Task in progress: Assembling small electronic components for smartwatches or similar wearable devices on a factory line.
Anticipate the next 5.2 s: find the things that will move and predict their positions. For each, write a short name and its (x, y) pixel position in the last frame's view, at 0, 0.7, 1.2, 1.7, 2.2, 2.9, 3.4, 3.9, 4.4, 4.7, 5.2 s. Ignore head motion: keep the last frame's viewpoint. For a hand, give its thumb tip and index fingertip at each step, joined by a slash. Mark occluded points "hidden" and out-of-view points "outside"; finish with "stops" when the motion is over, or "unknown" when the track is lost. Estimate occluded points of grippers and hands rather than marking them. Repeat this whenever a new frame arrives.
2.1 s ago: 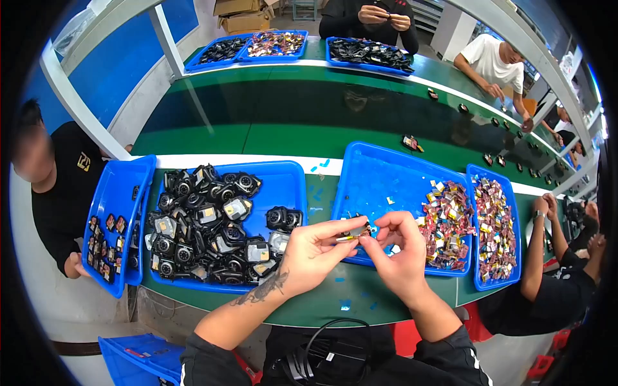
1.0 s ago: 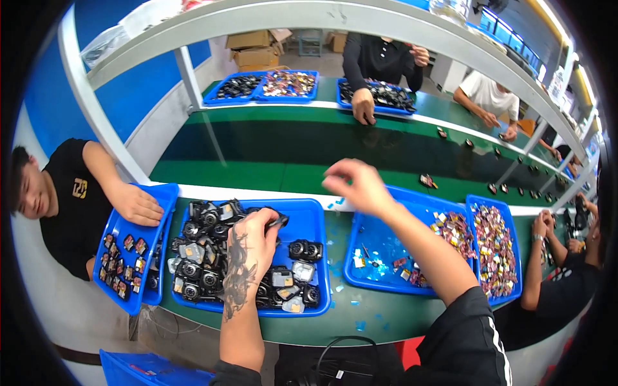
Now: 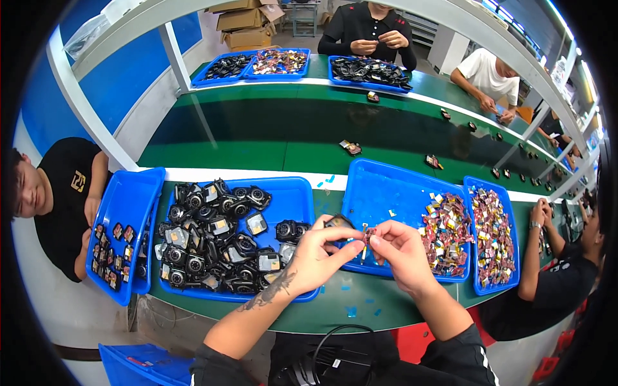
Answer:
black watch case: (338, 227) (316, 213) (347, 237) (349, 242) (357, 245) (339, 221) (364, 232) (370, 231) (371, 232) (371, 234) (368, 230)
red circuit board with battery: (369, 237) (355, 249) (376, 257) (375, 258) (381, 260) (367, 254) (368, 257) (366, 260) (364, 254) stops
left hand: (356, 246)/(361, 233) (350, 233)/(346, 221) (362, 262)/(361, 253) (359, 259)/(361, 253) (365, 260)/(365, 256) (341, 231)/(344, 206) (352, 250)/(359, 220) (354, 245)/(362, 223) (355, 250)/(366, 228) (357, 253)/(368, 230) (354, 242)/(358, 226)
right hand: (372, 239)/(371, 241) (372, 242)/(373, 234) (377, 258)/(375, 255) (376, 255)/(372, 253) (376, 243)/(371, 243) (381, 248)/(374, 239) (372, 248)/(363, 243) (370, 253)/(368, 235) (370, 244)/(370, 237) (368, 245)/(372, 239) (357, 268)/(371, 255)

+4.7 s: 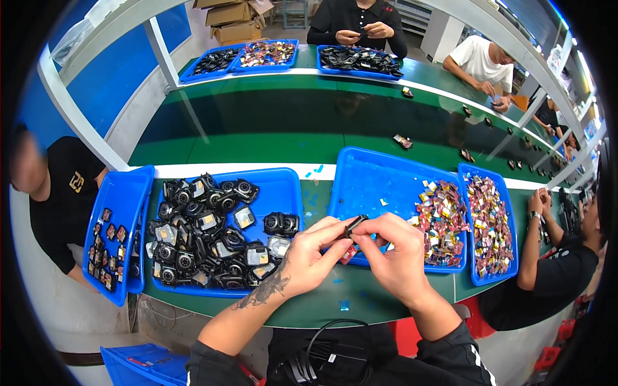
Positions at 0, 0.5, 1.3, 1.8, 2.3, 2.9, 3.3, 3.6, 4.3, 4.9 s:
black watch case: (355, 226) (353, 221) (342, 233) (350, 243) (356, 244) (364, 239) (353, 223) (347, 136) (378, 139) (378, 139)
red circuit board with battery: (349, 254) (346, 249) (350, 251) (357, 256) (362, 254) (365, 255) (361, 234) (349, 138) (378, 141) (378, 141)
black watch case: hidden hidden hidden hidden hidden hidden hidden (249, 190) (312, 203) (341, 227)
left hand: (347, 245)/(358, 221) (343, 234)/(347, 217) (339, 246)/(349, 235) (340, 255)/(343, 247) (358, 260)/(361, 254) (356, 256)/(362, 223) (350, 244)/(349, 205) (247, 214)/(247, 204) (313, 202)/(315, 189) (361, 249)/(368, 229)
right hand: (358, 236)/(361, 230) (348, 261)/(361, 247) (360, 253)/(358, 245) (359, 249)/(360, 248) (366, 257)/(374, 242) (367, 249)/(385, 228) (368, 226)/(377, 200) (352, 139)/(360, 126) (401, 232)/(399, 225) (374, 236)/(377, 225)

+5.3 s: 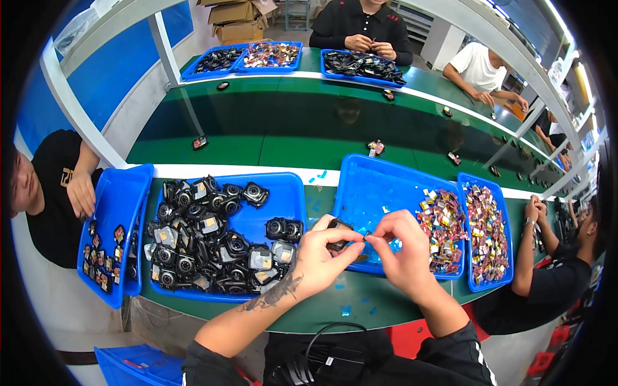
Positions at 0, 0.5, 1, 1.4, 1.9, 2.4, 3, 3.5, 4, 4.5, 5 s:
black watch case: (339, 234) (348, 235) (354, 235) (370, 235) (379, 235) (385, 234) (372, 227) (377, 241) (382, 243) (384, 243) (373, 229)
red circuit board with battery: (367, 238) (370, 243) (373, 247) (375, 250) (380, 260) (387, 257) (384, 247) (386, 261) (385, 250) (384, 250) (374, 238)
left hand: (360, 248)/(361, 239) (356, 252)/(358, 247) (334, 238)/(336, 212) (351, 242)/(354, 210) (358, 247)/(360, 216) (360, 251)/(365, 222) (348, 239)/(340, 202) (353, 258)/(365, 245) (358, 257)/(367, 245) (358, 258)/(365, 231) (341, 253)/(357, 209)
right hand: (372, 236)/(379, 231) (363, 249)/(356, 237) (349, 254)/(349, 245) (358, 250)/(360, 242) (367, 243)/(367, 235) (368, 246)/(369, 240) (367, 254)/(377, 243) (377, 250)/(376, 249) (368, 253)/(375, 235) (369, 253)/(383, 226) (379, 230)/(389, 208)

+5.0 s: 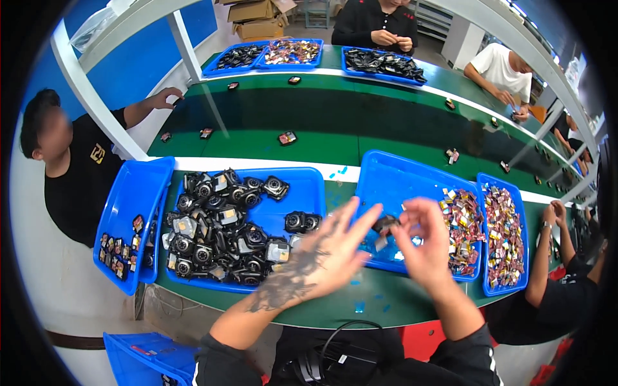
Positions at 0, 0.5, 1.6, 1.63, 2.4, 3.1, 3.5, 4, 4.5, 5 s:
black watch case: (385, 226) (402, 142) (433, 143) stops
red circuit board with battery: (385, 234) (401, 140) (433, 141) stops
black watch case: hidden hidden (383, 223) (375, 222) (362, 221) (351, 230) (357, 236) (362, 225) (371, 227) (368, 221)
red circuit board with battery: hidden hidden hidden hidden (406, 244) (382, 256) (380, 253) (369, 248) (367, 251) (380, 245)
left hand: (356, 250)/(373, 205) (287, 222)/(283, 200) (351, 207)/(357, 192) (348, 207)/(353, 192) (382, 250)/(382, 230) (371, 244)/(372, 238) (360, 238)/(370, 219) (364, 239)/(371, 212) (365, 246)/(377, 216) (353, 228)/(363, 203)
right hand: (395, 228)/(405, 205) (381, 146)/(391, 138) (450, 197)/(447, 191) (449, 199)/(446, 193) (399, 237)/(394, 231) (395, 222)/(396, 217) (384, 232)/(383, 224) (375, 236)/(375, 228) (372, 242)/(374, 234) (388, 250)/(405, 233)

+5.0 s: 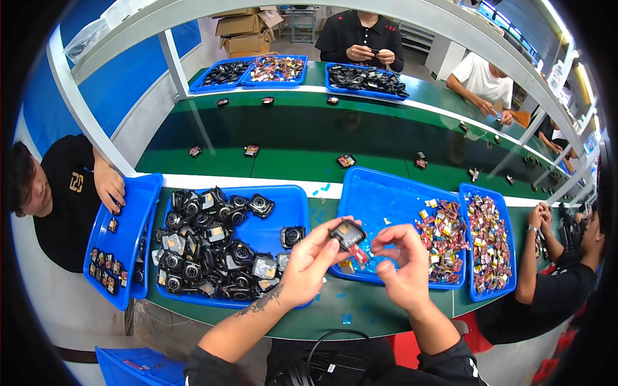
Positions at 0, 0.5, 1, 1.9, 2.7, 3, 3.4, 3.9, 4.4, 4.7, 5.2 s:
black watch case: (348, 234) (363, 245) (359, 253) (355, 250) (333, 160) (409, 166) stops
red circuit board with battery: (358, 254) (378, 258) (370, 266) (353, 261) (334, 161) (410, 168) stops
black watch case: hidden hidden hidden hidden hidden hidden (324, 240) (328, 236) (327, 235) (344, 250) (333, 242)
red circuit board with battery: hidden hidden hidden hidden hidden hidden hidden (429, 222) (396, 236) (372, 255) (363, 258)
left hand: (338, 242)/(347, 218) (342, 264)/(352, 251) (349, 266)/(355, 258) (351, 262)/(363, 241) (270, 229)/(267, 211) (266, 216)/(271, 207) (324, 236)/(318, 229) (332, 239)/(326, 208) (354, 261)/(355, 240) (353, 264)/(368, 251) (357, 269)/(356, 256)
right hand: (371, 260)/(386, 244) (357, 263)/(358, 256) (372, 262)/(375, 258) (362, 255)/(375, 231) (344, 160)/(350, 147) (395, 177)/(395, 170) (422, 219)/(426, 212) (428, 227)/(437, 223) (401, 228)/(402, 219) (372, 238)/(368, 232) (369, 255)/(365, 246)

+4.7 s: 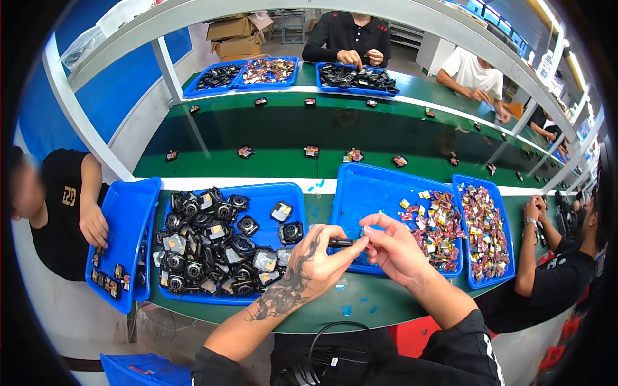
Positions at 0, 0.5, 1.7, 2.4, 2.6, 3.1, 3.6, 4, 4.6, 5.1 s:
black watch case: (340, 242) (329, 235) (337, 229) (332, 244) (334, 227) (356, 235) (358, 238) (346, 227) (340, 233) (344, 240)
red circuit board with battery: (368, 245) (359, 249) (362, 243) (346, 255) (348, 248) (356, 256) (359, 257) (357, 239) (349, 248) (356, 250)
left hand: (350, 256)/(363, 241) (354, 259)/(352, 247) (339, 238)/(339, 204) (333, 243)/(335, 233) (335, 233)/(333, 222) (350, 251)/(354, 230) (352, 256)/(357, 233) (339, 238)/(342, 219) (341, 250)/(350, 233) (345, 251)/(350, 242)
right hand: (367, 229)/(363, 224) (365, 245)/(360, 236) (373, 228)/(371, 223) (350, 241)/(348, 235) (353, 255)/(348, 246) (361, 246)/(363, 241) (363, 247)/(364, 245) (365, 245)/(372, 225) (357, 253)/(353, 238) (360, 249)/(359, 244)

